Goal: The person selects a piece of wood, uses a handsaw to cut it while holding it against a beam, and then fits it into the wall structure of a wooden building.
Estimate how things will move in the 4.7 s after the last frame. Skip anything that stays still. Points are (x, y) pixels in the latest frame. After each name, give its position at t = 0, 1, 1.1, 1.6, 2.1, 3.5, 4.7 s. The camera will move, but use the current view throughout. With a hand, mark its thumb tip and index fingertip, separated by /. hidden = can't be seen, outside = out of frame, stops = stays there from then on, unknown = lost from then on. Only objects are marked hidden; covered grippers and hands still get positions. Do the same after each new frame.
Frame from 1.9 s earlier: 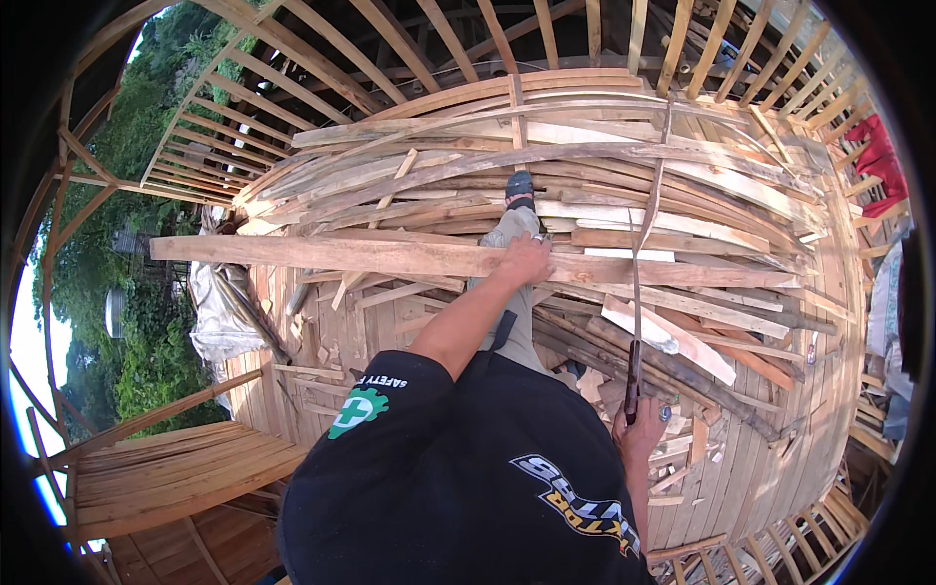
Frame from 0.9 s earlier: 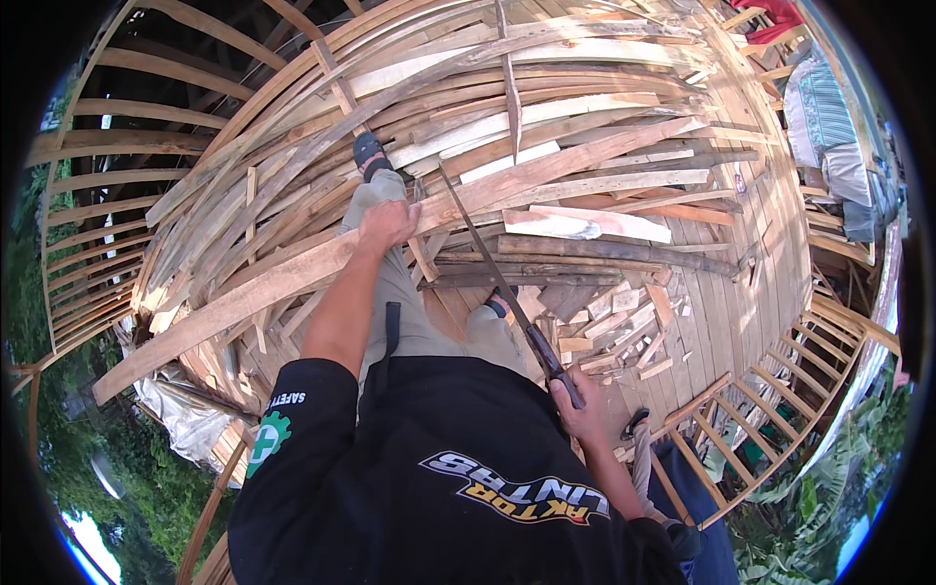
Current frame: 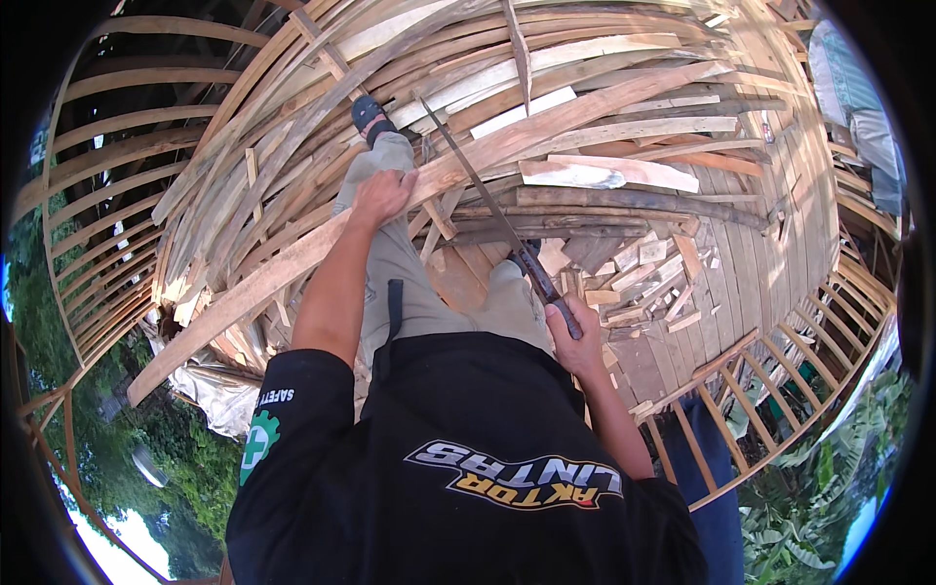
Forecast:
handsaw with dark red handle: (503, 222) (469, 154) (480, 184) (486, 200) (508, 240) (483, 189) (498, 218)
right hand: (548, 308)/(561, 324) (505, 207)/(521, 228) (528, 260)/(544, 279) (534, 283)/(548, 301) (549, 319)/(560, 335) (530, 269)/(541, 285) (544, 305)/(557, 323)

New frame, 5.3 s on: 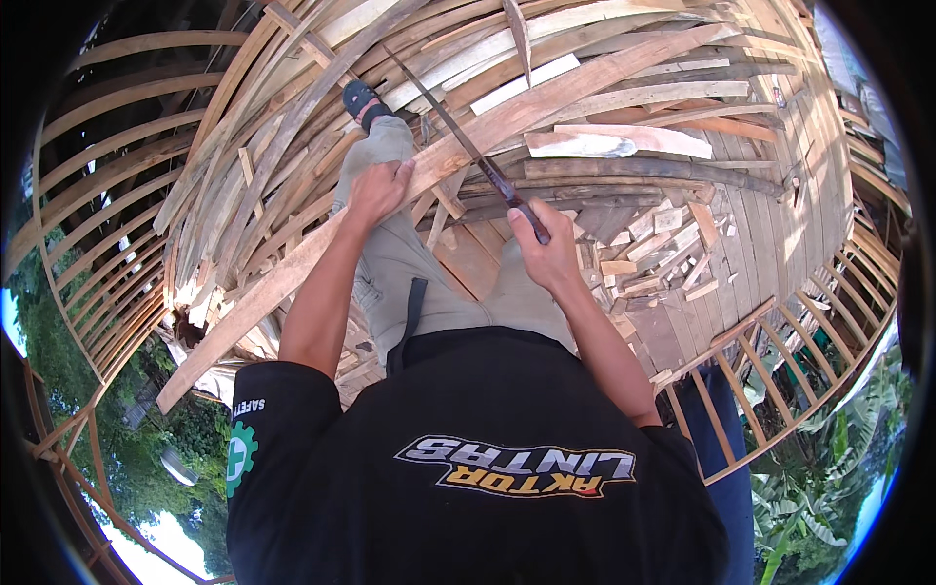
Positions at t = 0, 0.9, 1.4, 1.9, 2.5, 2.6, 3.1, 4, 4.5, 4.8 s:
handsaw with dark red handle: (468, 146) (611, 230) (725, 335) (869, 381) (715, 324) (671, 311) (410, 323) (286, 343) (277, 324) (314, 298)
long wooden plank: (322, 241) (421, 117) (465, 123) (437, 163) (319, 309) (299, 287) (286, 287) (303, 259) (321, 287) (262, 296)
wooden plank piece: hidden (621, 16) (653, 31) (618, 17) (482, 8) (467, 13) (412, 83) stops
left hand: (411, 164)/(400, 180) (416, 83)/(416, 98) (485, 126)/(448, 131) (424, 145)/(412, 147) (244, 205)/(262, 197) (244, 212)/(265, 205) (263, 220)/(275, 222) (282, 200)/(299, 195) (298, 226)/(317, 226) (241, 286)/(261, 277)
right hand: (522, 230)/(540, 248) (628, 388)/(621, 391) (692, 436)/(687, 432) (758, 490)/(745, 474) (683, 371)/(678, 381) (662, 381)/(661, 388) (507, 344)/(517, 353) (399, 346)/(407, 356) (382, 302)/(393, 315) (408, 292)/(419, 298)

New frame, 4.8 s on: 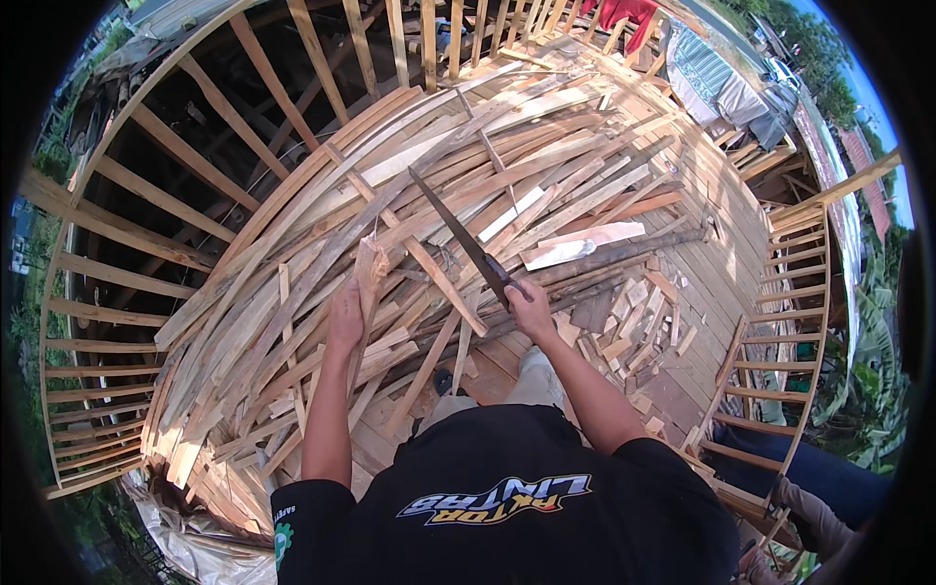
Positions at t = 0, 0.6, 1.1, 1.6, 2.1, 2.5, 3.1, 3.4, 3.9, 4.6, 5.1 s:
handsaw with dark red handle: (468, 244) (573, 360) (612, 446) outside outside outside stops
long wooden plank: (364, 307) (271, 283) (420, 293) (559, 357) (565, 549) (668, 557) (659, 471) (635, 441) (574, 500) (551, 540) (547, 579)
left hand: (354, 280)/(361, 295) (249, 206)/(276, 241) (446, 196)/(438, 220) (651, 300)/(622, 311) (712, 504)/(687, 493) (796, 566)/(776, 540) (799, 444)/(775, 434) (825, 349)/(800, 359) (740, 261)/(731, 282) (637, 340)/(627, 346) (643, 454)/(661, 437)
right hand: (509, 290)/(514, 303) (579, 396)/(574, 409) (582, 477)/(571, 480) outside (591, 583)/outside (582, 572)/(592, 582) (438, 553)/(445, 562) (477, 525)/(467, 514) (508, 565)/(511, 561) outside (555, 562)/(559, 560)

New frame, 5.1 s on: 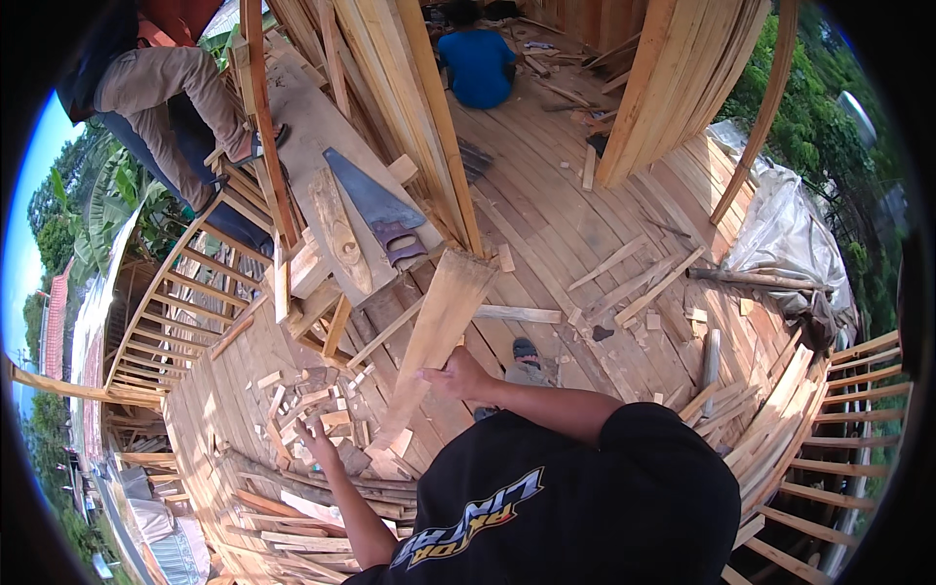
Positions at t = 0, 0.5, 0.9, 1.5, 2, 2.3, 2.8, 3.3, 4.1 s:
handsaw with dark red handle: (373, 205) (373, 205) (373, 205) (373, 205) (373, 205) (373, 205) (373, 205) (366, 199) (405, 193)
long wooden plank: (434, 339) (372, 340) (326, 379) (266, 457) (270, 467) (228, 415) (309, 363) (305, 346) (301, 291)
left hand: (315, 421)/(296, 418) (397, 362)/(364, 333) (296, 388)/(311, 350) (122, 490)/(121, 465) (119, 498)/(119, 475) (166, 390)/(181, 374) (296, 316)/(315, 323) (299, 327)/(313, 334) (388, 239)/(385, 249)
right hand: (418, 376)/(415, 364) (397, 394)/(403, 371) (363, 405)/(369, 391) (494, 332)/(497, 328) (476, 356)/(479, 352) (454, 375)/(458, 369) (455, 321)/(450, 301) (414, 272)/(402, 254) (478, 286)/(487, 295)

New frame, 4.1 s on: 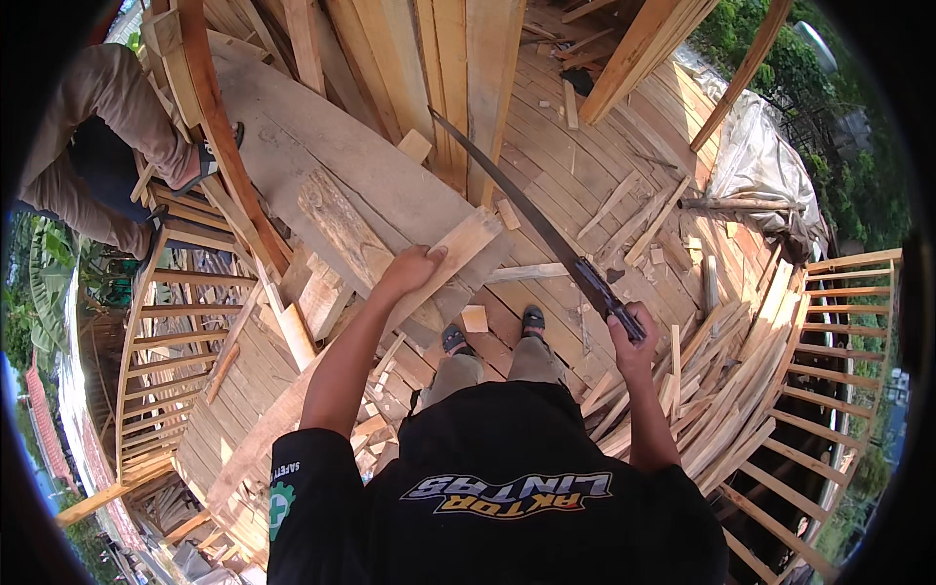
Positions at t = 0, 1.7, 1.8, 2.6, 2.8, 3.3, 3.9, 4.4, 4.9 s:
handsaw with dark red handle: (544, 231) (570, 314) (570, 315) (590, 353) (590, 355) (587, 356) (584, 353) (597, 367) (604, 361)
long wooden plank: (344, 344) (360, 298) (361, 298) (387, 292) stops
left hand: (444, 252)/(431, 259) (512, 276)/(512, 240) (512, 275)/(511, 239) (519, 238)/(505, 240) (518, 237)/(502, 241) stops
right hand: (610, 316)/(618, 324) (573, 417)/(577, 431) (574, 416)/(578, 430) (587, 417)/(594, 425) (587, 419)/(593, 427) (584, 420)/(589, 428) (582, 430)/(588, 438) (592, 435)/(598, 444) (597, 427)/(600, 436)

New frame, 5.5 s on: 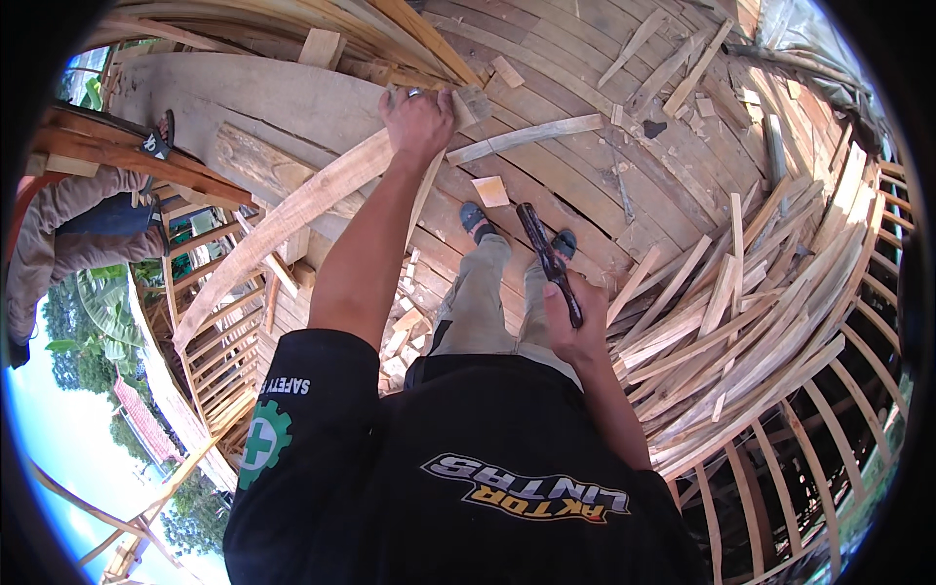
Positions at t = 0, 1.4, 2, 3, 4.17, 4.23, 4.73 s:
handsaw with dark red handle: (515, 190) (506, 194) (534, 255) (488, 144) (513, 218) (497, 174) (488, 142)
right hand: (550, 299)/(561, 317) (542, 294)/(551, 313) (557, 334)/(564, 347) (521, 250)/(526, 263) (550, 335)/(552, 346) (537, 285)/(541, 299) (528, 252)/(536, 273)

